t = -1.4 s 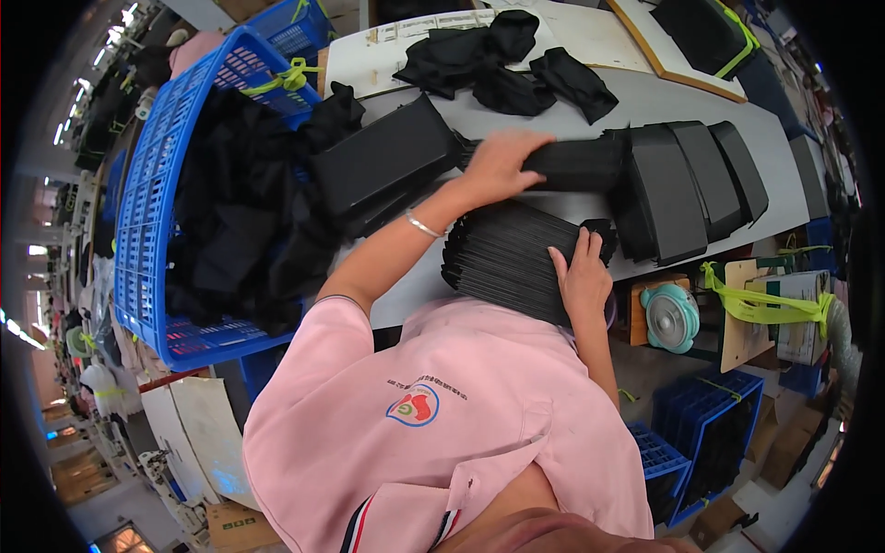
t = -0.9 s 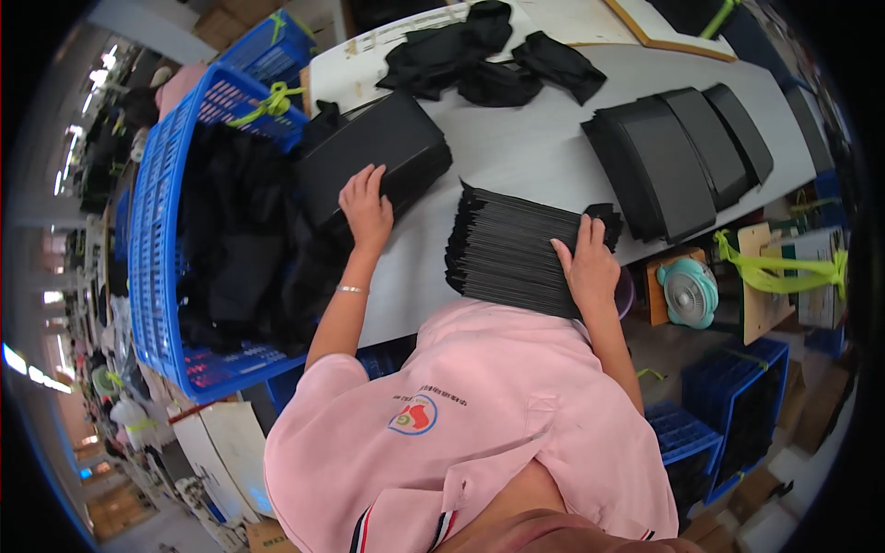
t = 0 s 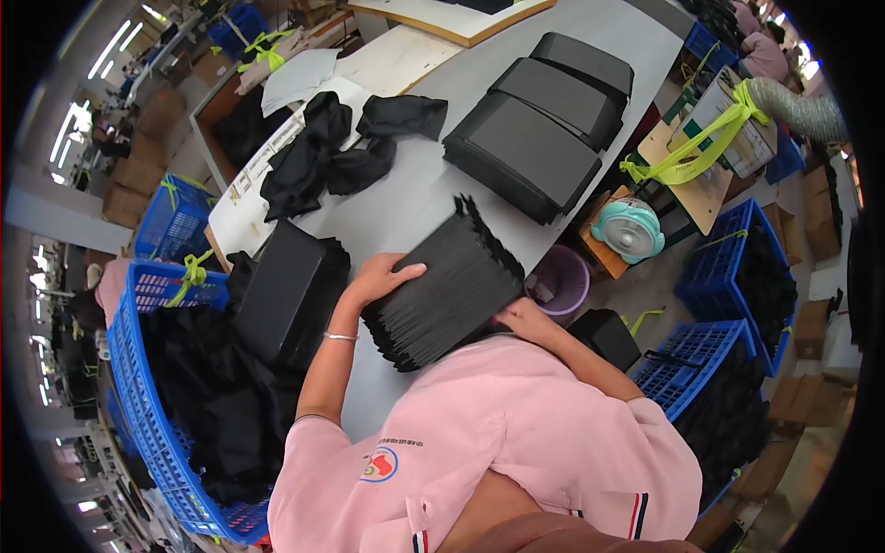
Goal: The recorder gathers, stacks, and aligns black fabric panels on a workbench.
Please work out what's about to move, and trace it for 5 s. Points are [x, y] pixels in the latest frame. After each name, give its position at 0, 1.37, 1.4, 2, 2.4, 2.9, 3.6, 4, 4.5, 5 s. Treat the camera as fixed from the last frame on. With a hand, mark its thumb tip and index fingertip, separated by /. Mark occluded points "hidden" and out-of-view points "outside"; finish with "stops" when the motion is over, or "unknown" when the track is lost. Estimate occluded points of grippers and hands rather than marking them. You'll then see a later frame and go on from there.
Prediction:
stack of black fabric panels: [442, 288] [474, 218] [475, 218] [471, 206] [478, 192] [507, 150] [513, 141] stops
stack of black fabric panels: [520, 156] [520, 156] [520, 156] [520, 156] [527, 138] [554, 98] stops
stack of black fabric panels: [557, 100] [557, 100] [557, 100] [541, 107] [547, 103] [577, 64] stops
stack of black fabric panels: [585, 64] [585, 64] [585, 64] [585, 64] [584, 62] [601, 36] stops
left hand: [425, 272]/[414, 268] [442, 224]/[463, 231] [440, 225]/[460, 232] [441, 209]/[457, 220] [451, 197]/[467, 210] [487, 149]/[499, 167] [448, 283]/[455, 288] [429, 297]/[435, 304] [427, 288]/[433, 299] [426, 284]/[432, 294]
right hand: [494, 318]/[494, 313] [627, 133]/[631, 137] [627, 131]/[630, 136] [589, 138]/[590, 131] [605, 125]/[601, 127] [590, 191]/[589, 186] [563, 345]/[563, 342] [541, 407]/[543, 405] [529, 430]/[532, 430] [532, 422]/[531, 423]

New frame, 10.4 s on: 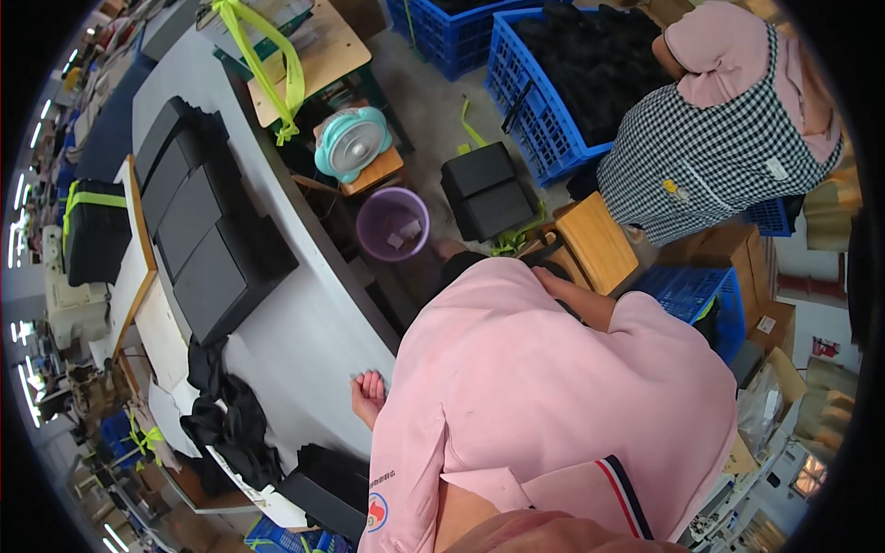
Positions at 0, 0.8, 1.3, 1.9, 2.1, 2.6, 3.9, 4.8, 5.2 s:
left hand: [347, 381]/[359, 376] [348, 384]/[359, 378] [349, 384]/[361, 377] [350, 390]/[362, 386] [350, 390]/[364, 387] [353, 385]/[366, 381] [495, 234]/[490, 213] [488, 224]/[489, 210] [491, 217]/[489, 205]
right hand: [519, 282]/[518, 279] [519, 273]/[513, 279] [522, 263]/[513, 271] [509, 274]/[509, 273] [507, 280]/[507, 278] [495, 281]/[492, 284] [492, 247]/[491, 250] [458, 249]/[458, 249] [453, 266]/[456, 262]

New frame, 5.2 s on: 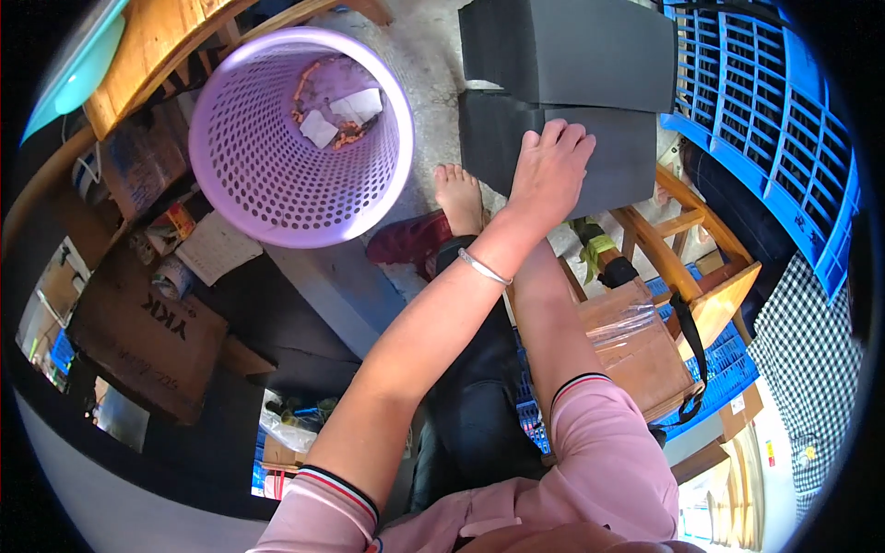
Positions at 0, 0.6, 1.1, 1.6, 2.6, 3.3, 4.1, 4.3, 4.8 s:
stack of black fabric panels: [564, 155] [588, 301] hidden hidden outside outside outside outside outside
left hand: [575, 173]/[586, 145] [626, 346]/[652, 312] unknown
right hand: [431, 181]/[437, 171] [621, 120]/[629, 106] outside/[385, 226] unknown

